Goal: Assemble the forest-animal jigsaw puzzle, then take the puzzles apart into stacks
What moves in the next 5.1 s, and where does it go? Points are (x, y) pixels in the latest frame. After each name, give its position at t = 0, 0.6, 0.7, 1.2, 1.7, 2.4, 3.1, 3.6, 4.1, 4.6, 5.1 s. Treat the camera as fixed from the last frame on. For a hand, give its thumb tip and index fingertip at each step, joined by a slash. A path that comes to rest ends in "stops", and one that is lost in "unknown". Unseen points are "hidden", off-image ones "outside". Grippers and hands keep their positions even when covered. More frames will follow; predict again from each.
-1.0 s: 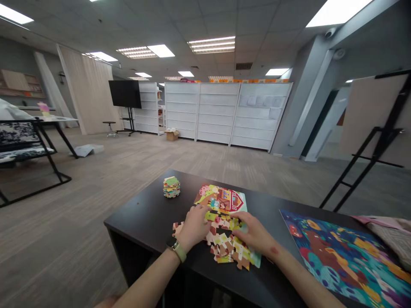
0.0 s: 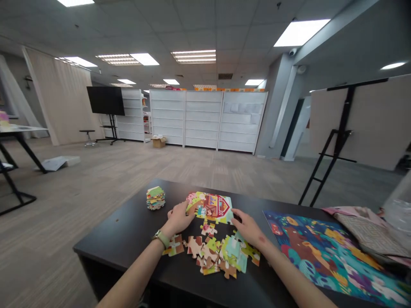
farm jigsaw puzzle pieces: (212, 224) (214, 222) (214, 221) (217, 224) (217, 230) (216, 235) (215, 235) (215, 237) (218, 235) (203, 230) (200, 229)
left hand: (194, 213)/(192, 203) (199, 206)/(195, 200) (200, 206)/(196, 199) (203, 204)/(199, 198) (205, 219)/(205, 207) (202, 219)/(202, 214) (196, 215)/(199, 209) (203, 213)/(204, 207) (203, 215)/(205, 205) (188, 220)/(188, 201) (184, 216)/(189, 199)
right hand: (233, 218)/(230, 210) (233, 209)/(232, 206) (233, 211)/(231, 206) (231, 213)/(229, 207) (233, 218)/(227, 216) (231, 219)/(228, 213) (228, 218)/(224, 213) (225, 223)/(221, 220) (231, 203)/(229, 199) (210, 213)/(202, 204) (191, 205)/(197, 210)

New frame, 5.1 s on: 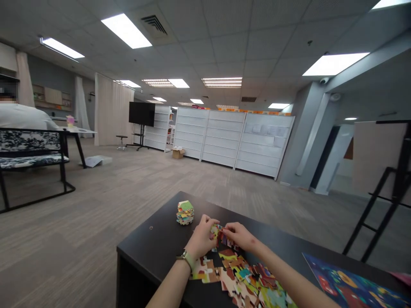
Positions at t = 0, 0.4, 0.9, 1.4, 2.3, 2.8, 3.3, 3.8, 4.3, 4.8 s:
farm jigsaw puzzle pieces: (231, 261) (241, 273) (241, 280) (239, 264) (241, 264) (246, 267) (242, 265) (245, 266) (238, 266) (241, 267)
left hand: (213, 241)/(219, 223) (233, 257)/(236, 234) (226, 288)/(217, 241) outside/(239, 252) (243, 278)/(248, 248) (237, 269)/(250, 257) (235, 252)/(245, 250) (247, 244)/(249, 237) (224, 304)/(231, 258) (219, 301)/(232, 264)
right hand: (222, 230)/(227, 237) (245, 245)/(255, 261) (260, 300)/(253, 261) (243, 260)/(238, 251) (249, 278)/(247, 264) (261, 255)/(255, 251) (259, 281)/(249, 250) (259, 279)/(249, 241) (256, 275)/(246, 257) (279, 286)/(256, 252)

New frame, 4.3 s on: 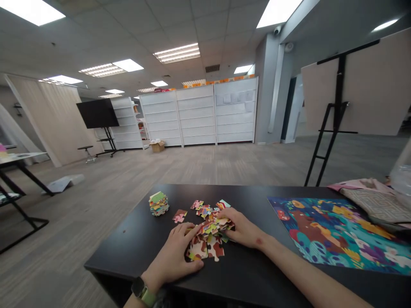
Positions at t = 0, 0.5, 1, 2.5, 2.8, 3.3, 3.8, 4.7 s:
farm jigsaw puzzle pieces: (209, 231) (213, 230) (215, 234) (226, 230) (222, 224) (219, 223) (225, 225) (218, 234)
left hand: (200, 266)/(203, 227) (194, 266)/(203, 232) (220, 253)/(218, 218) (236, 254)/(235, 221) (212, 235)/(219, 222) (222, 268)/(240, 248) (235, 272)/(240, 238) (220, 261)/(217, 221)
right hand: (225, 232)/(216, 221) (246, 231)/(227, 212) (225, 264)/(212, 217) (240, 267)/(226, 210) (245, 245)/(229, 216) (229, 225)/(214, 215) (233, 214)/(222, 211) (228, 250)/(216, 221)

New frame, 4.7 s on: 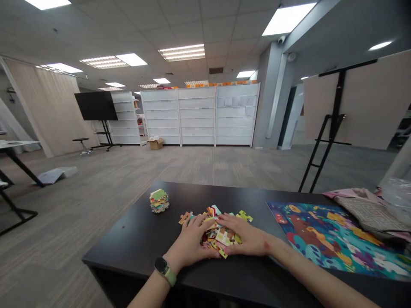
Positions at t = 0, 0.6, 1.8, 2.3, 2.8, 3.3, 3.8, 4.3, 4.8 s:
farm jigsaw puzzle pieces: (218, 234) (218, 227) (219, 233) (220, 231) (228, 232) (228, 236) (227, 239) (214, 229) (223, 229)
left hand: (219, 260)/(217, 221) (233, 256)/(243, 243) (217, 260)/(212, 218) (212, 246)/(221, 226) (222, 241)/(231, 222) (224, 260)/(221, 217) (223, 246)/(220, 216) (211, 274)/(215, 224) (222, 238)/(227, 220)
right hand: (228, 249)/(216, 221) (226, 218)/(218, 208) (228, 255)/(219, 215) (230, 228)/(222, 218) (231, 213)/(220, 203) (238, 222)/(232, 216) (241, 285)/(235, 234) (222, 249)/(214, 230) (232, 214)/(225, 216)

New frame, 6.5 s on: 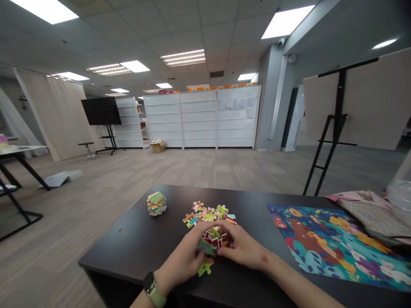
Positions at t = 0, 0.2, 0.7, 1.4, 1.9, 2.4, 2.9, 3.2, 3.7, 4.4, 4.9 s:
farm jigsaw puzzle pieces: (214, 235) (212, 235) (212, 232) (201, 222) (201, 224) (203, 225) (210, 236) (208, 237) (209, 237) (227, 245) (214, 238)
left hand: (199, 255)/(213, 227) (201, 251)/(210, 222) (201, 248)/(212, 224) (189, 218)/(184, 206) (188, 220)/(184, 208) (192, 228)/(190, 213) (209, 250)/(215, 228) (201, 252)/(212, 234) (205, 256)/(216, 239) (228, 269)/(242, 252) (206, 257)/(217, 233)
right hand: (220, 254)/(208, 228) (217, 253)/(207, 225) (222, 239)/(218, 225) (213, 271)/(201, 248) (219, 288)/(204, 259) (222, 257)/(212, 237) (220, 227)/(215, 227) (221, 240)/(220, 224) (229, 229)/(228, 219) (226, 238)/(220, 216) (222, 233)/(219, 227)

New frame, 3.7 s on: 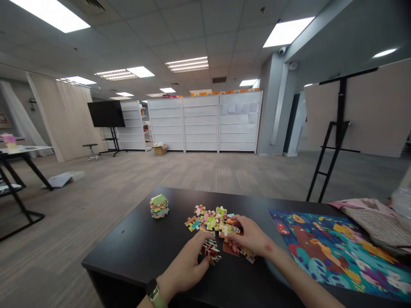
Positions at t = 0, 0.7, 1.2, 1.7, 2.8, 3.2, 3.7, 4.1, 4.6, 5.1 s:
farm jigsaw puzzle pieces: (211, 241) (230, 250) (217, 242) (217, 240) (215, 245) (208, 250) (217, 250) (214, 251) (208, 244) (209, 240)
left hand: (208, 260)/(219, 243) (231, 275)/(245, 257) (209, 261)/(220, 237) (215, 256)/(217, 227) (212, 267)/(214, 233) (204, 269)/(215, 248) (217, 275)/(220, 240) (214, 272)/(215, 234) (208, 268)/(212, 236) (210, 262)/(211, 231)
right hand: (232, 234)/(231, 224) (228, 243)/(222, 220) (225, 238)/(221, 232) (228, 233)/(220, 226) (226, 239)/(222, 232) (236, 256)/(225, 239) (224, 240)/(222, 234) (221, 247)/(225, 244) (222, 212)/(224, 207) (216, 235)/(213, 210)

